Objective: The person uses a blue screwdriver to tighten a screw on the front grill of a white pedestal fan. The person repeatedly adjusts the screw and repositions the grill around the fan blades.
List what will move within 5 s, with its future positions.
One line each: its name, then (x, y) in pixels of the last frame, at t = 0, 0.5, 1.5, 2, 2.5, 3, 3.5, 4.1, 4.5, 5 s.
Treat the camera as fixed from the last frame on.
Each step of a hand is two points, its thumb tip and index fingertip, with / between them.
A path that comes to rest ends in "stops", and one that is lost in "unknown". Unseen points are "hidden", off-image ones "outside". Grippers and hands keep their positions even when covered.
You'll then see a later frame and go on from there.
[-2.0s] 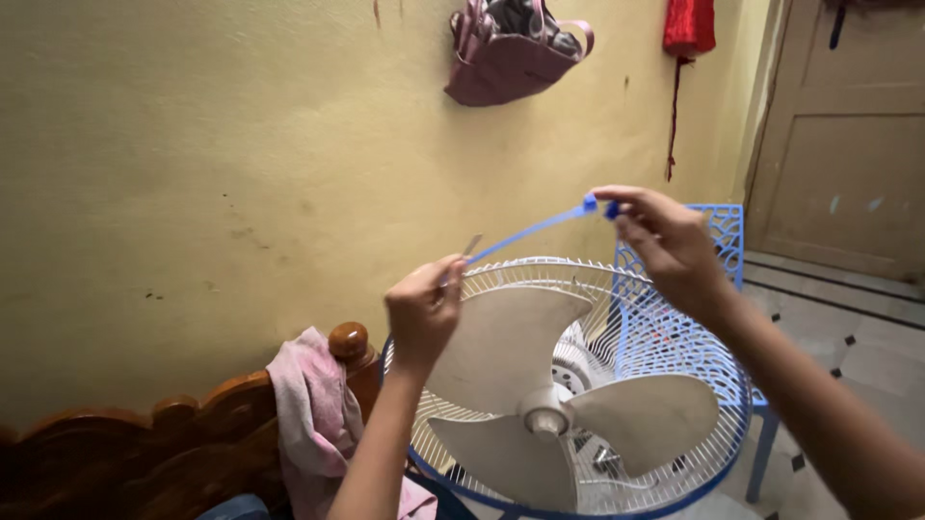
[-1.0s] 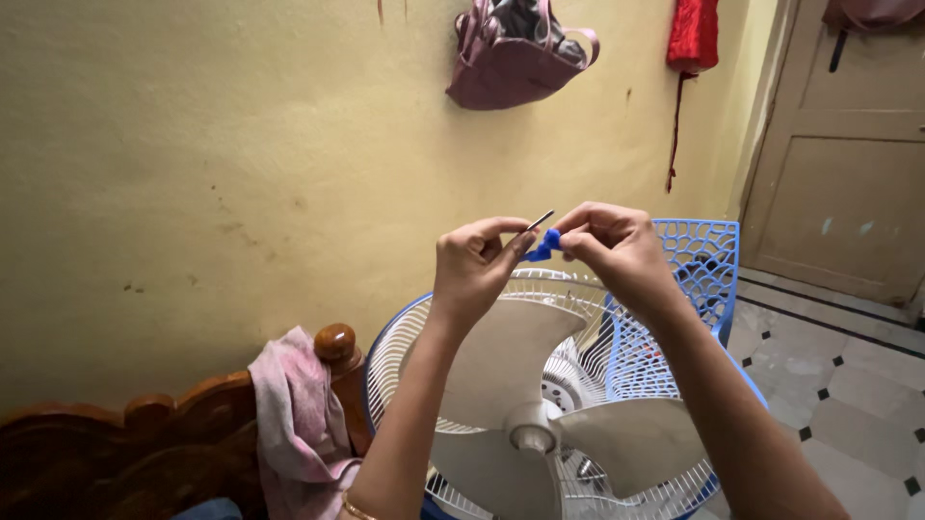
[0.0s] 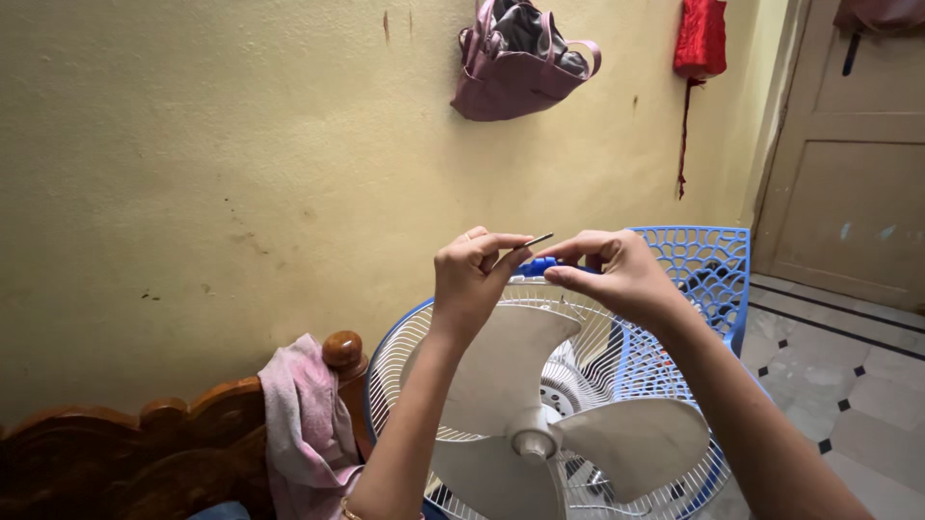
long thin metal screw: (536, 241) (541, 244) (516, 260) (518, 265) (525, 263) (536, 262) (529, 264) (523, 270) (519, 274) (528, 278)
left hand: (527, 252)/(525, 235) (528, 255)/(529, 239) (491, 270)/(493, 271) (489, 273)/(488, 273) (514, 260)/(519, 256) (530, 256)/(502, 257) (514, 256)/(503, 268) (502, 252)/(494, 272) (501, 275)/(499, 274) (519, 286)/(516, 276)

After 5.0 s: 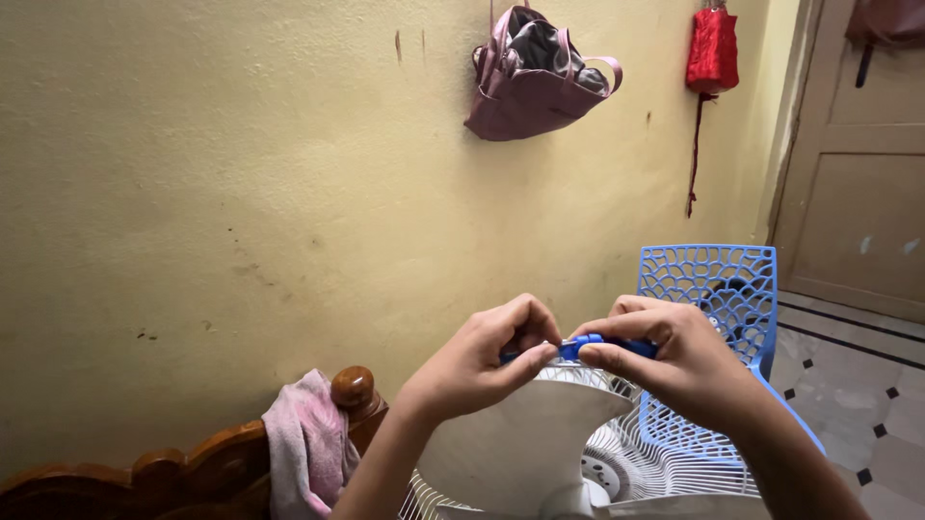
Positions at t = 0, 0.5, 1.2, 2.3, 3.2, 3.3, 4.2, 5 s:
blue plastic grill ring: (575, 348) (584, 346) (573, 350) (584, 329) (577, 330) (585, 336) (579, 331) outside
long thin metal screw: (562, 344) (561, 343) (558, 342) (605, 319) hidden hidden hidden hidden
left hand: (553, 355)/(547, 341) (570, 344)/(547, 336) (540, 342)/(529, 341) (560, 321)/(561, 328) (596, 338)/(577, 329) (602, 337)/(586, 331) (556, 330)/(532, 301) outside/(468, 501)
right hand: (587, 357)/(571, 338) (581, 360)/(568, 340) (582, 358)/(568, 338) (612, 345)/(597, 322) (610, 343)/(599, 330) (606, 345)/(596, 333) (562, 346)/(548, 327) outside

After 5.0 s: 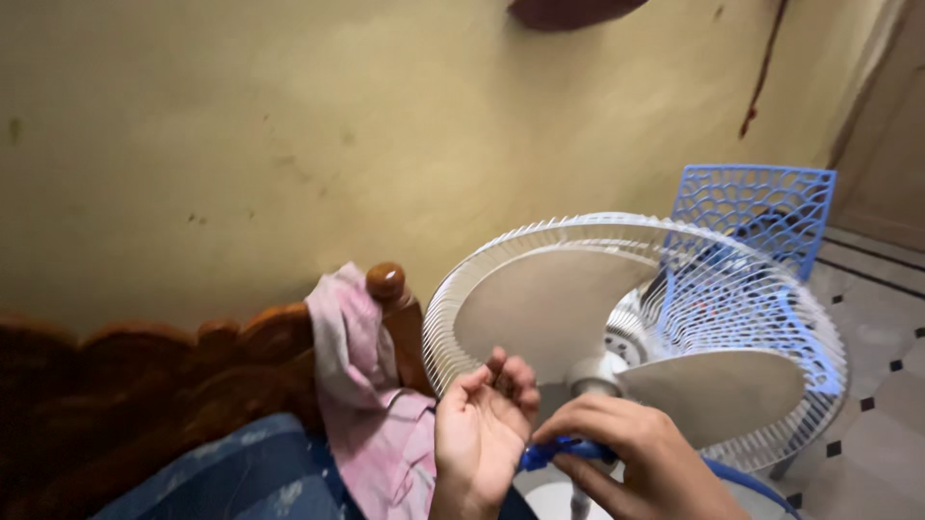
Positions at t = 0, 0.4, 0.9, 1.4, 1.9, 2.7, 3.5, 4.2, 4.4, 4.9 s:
blue plastic grill ring: (542, 455) (518, 469) (519, 467) (560, 444) (568, 446) (555, 479) (571, 498) outside (572, 511) (576, 510)
long thin metal screw: hidden hidden hidden hidden (569, 439) (582, 463) (592, 492) (600, 518) (596, 503) (598, 506)
left hand: (481, 370)/(499, 354) (471, 370)/(519, 347) (477, 378)/(486, 347) (549, 443)/(553, 418) (556, 449)/(544, 434) (518, 466)/(556, 441) (540, 502)/(547, 487) outside/(544, 503) (546, 519)/(555, 492) outside/(555, 491)
right hand: (566, 471)/(551, 443) (521, 433)/(508, 393) (515, 422)/(525, 398) (562, 393)/(572, 387) (637, 411)/(638, 406) (588, 467)/(586, 451) (602, 505)/(615, 492) (607, 515)/(627, 518) (609, 493)/(606, 511) (608, 494)/(603, 504)

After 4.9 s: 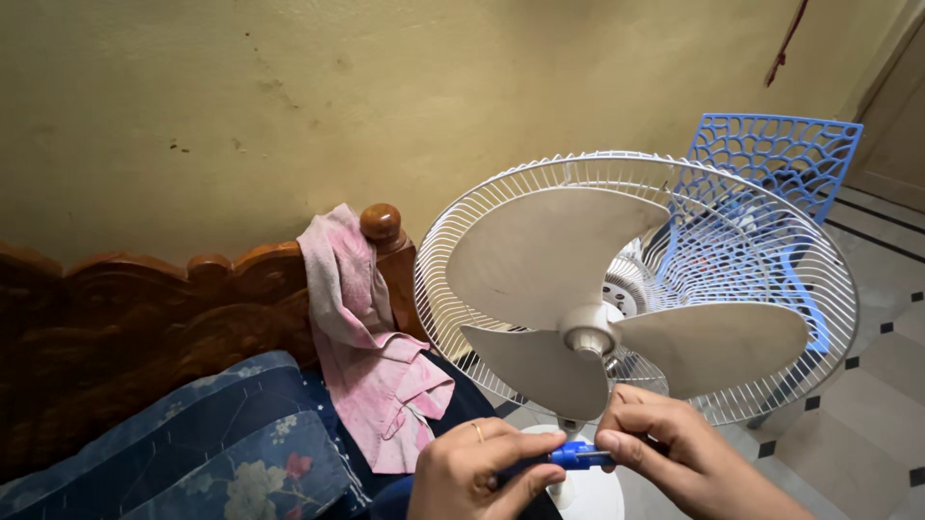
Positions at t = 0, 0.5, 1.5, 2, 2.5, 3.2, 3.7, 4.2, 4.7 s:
blue plastic grill ring: (572, 456) (567, 465) (570, 468) (577, 472) (581, 481) (583, 482) (581, 477) (597, 494) (580, 471)
long thin metal screw: (594, 454) (587, 463) (578, 465) (582, 468) (588, 476) (594, 475) (597, 474) (622, 478) hidden
left hand: (558, 478)/(552, 438) (574, 496)/(566, 435) (582, 487)/(565, 449) (586, 491)/(565, 448) (600, 507)/(574, 458) (603, 498)/(587, 455) (589, 500)/(588, 459) (573, 505)/(602, 470) (561, 485)/(582, 454)
right hand: (606, 442)/(599, 451) (595, 454)/(611, 463) (649, 435)/(607, 389) (621, 481)/(619, 455) (604, 492)/(604, 464) (599, 488)/(603, 462) (613, 484)/(613, 456) (630, 484)/(626, 459) (636, 465)/(615, 442)

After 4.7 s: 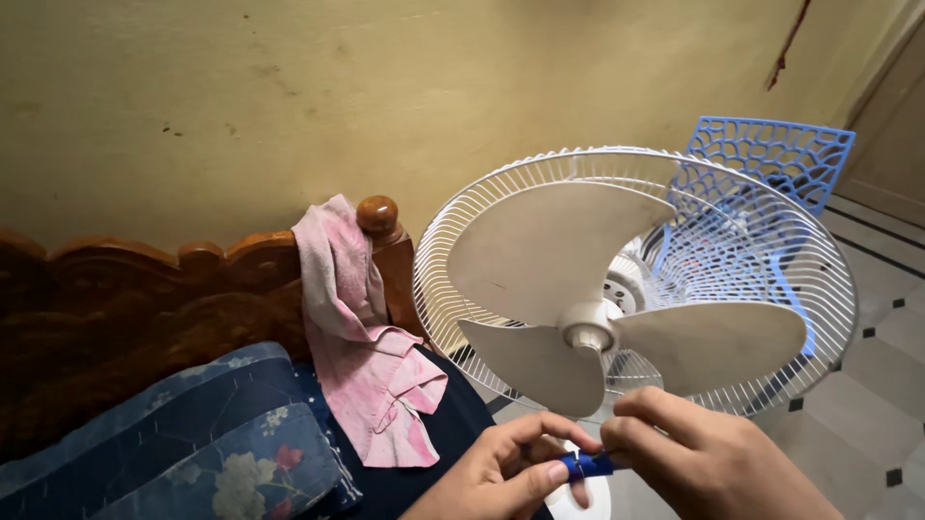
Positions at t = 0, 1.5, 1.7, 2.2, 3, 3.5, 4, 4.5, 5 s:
blue plastic grill ring: (581, 467) (559, 480) (548, 481) (559, 481) (567, 478) (547, 468) (532, 420) (534, 394) (537, 414)
long thin metal screw: hidden (579, 472) (580, 473) (582, 475) hidden hidden (554, 401) hidden hidden
left hand: (562, 480)/(583, 450) (564, 480)/(547, 463) (570, 486)/(555, 469) (534, 484)/(551, 482) (549, 492)/(582, 446) (526, 474)/(570, 442) (511, 425)/(544, 397) (513, 373)/(507, 365) (543, 425)/(533, 385)
right hand: (637, 462)/(616, 438) (583, 489)/(607, 471) (586, 482)/(605, 476) (606, 479)/(594, 460) (625, 472)/(598, 442) (598, 455)/(575, 422) (557, 405)/(571, 383) (554, 419)/(580, 405) (553, 433)/(572, 434)

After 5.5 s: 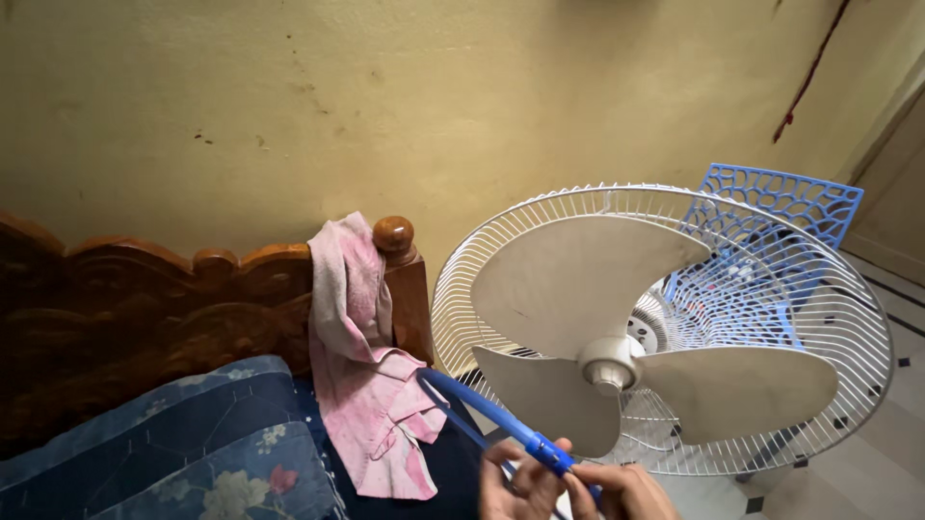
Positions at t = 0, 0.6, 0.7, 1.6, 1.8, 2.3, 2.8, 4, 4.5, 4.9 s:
blue plastic grill ring: (545, 452) (535, 456) (533, 458) (525, 461) (525, 459) (524, 466) (519, 467) (537, 468) (567, 486) (564, 500)
left hand: (549, 468)/(521, 434) (548, 476)/(552, 447) (545, 478)/(536, 440) (515, 456)/(565, 463) (521, 463)/(563, 461) (524, 473)/(566, 455) (519, 466)/(529, 398) (532, 464)/(538, 404) (551, 480)/(600, 453) (556, 501)/(612, 488)
right hand: (569, 470)/(582, 465) (561, 486)/(566, 480) (560, 491)/(565, 487) (546, 486)/(558, 484) (537, 492)/(547, 484) (535, 493)/(544, 481) (534, 499)/(543, 493) (565, 514)/(571, 470) (584, 514)/(585, 464) outside/(583, 479)

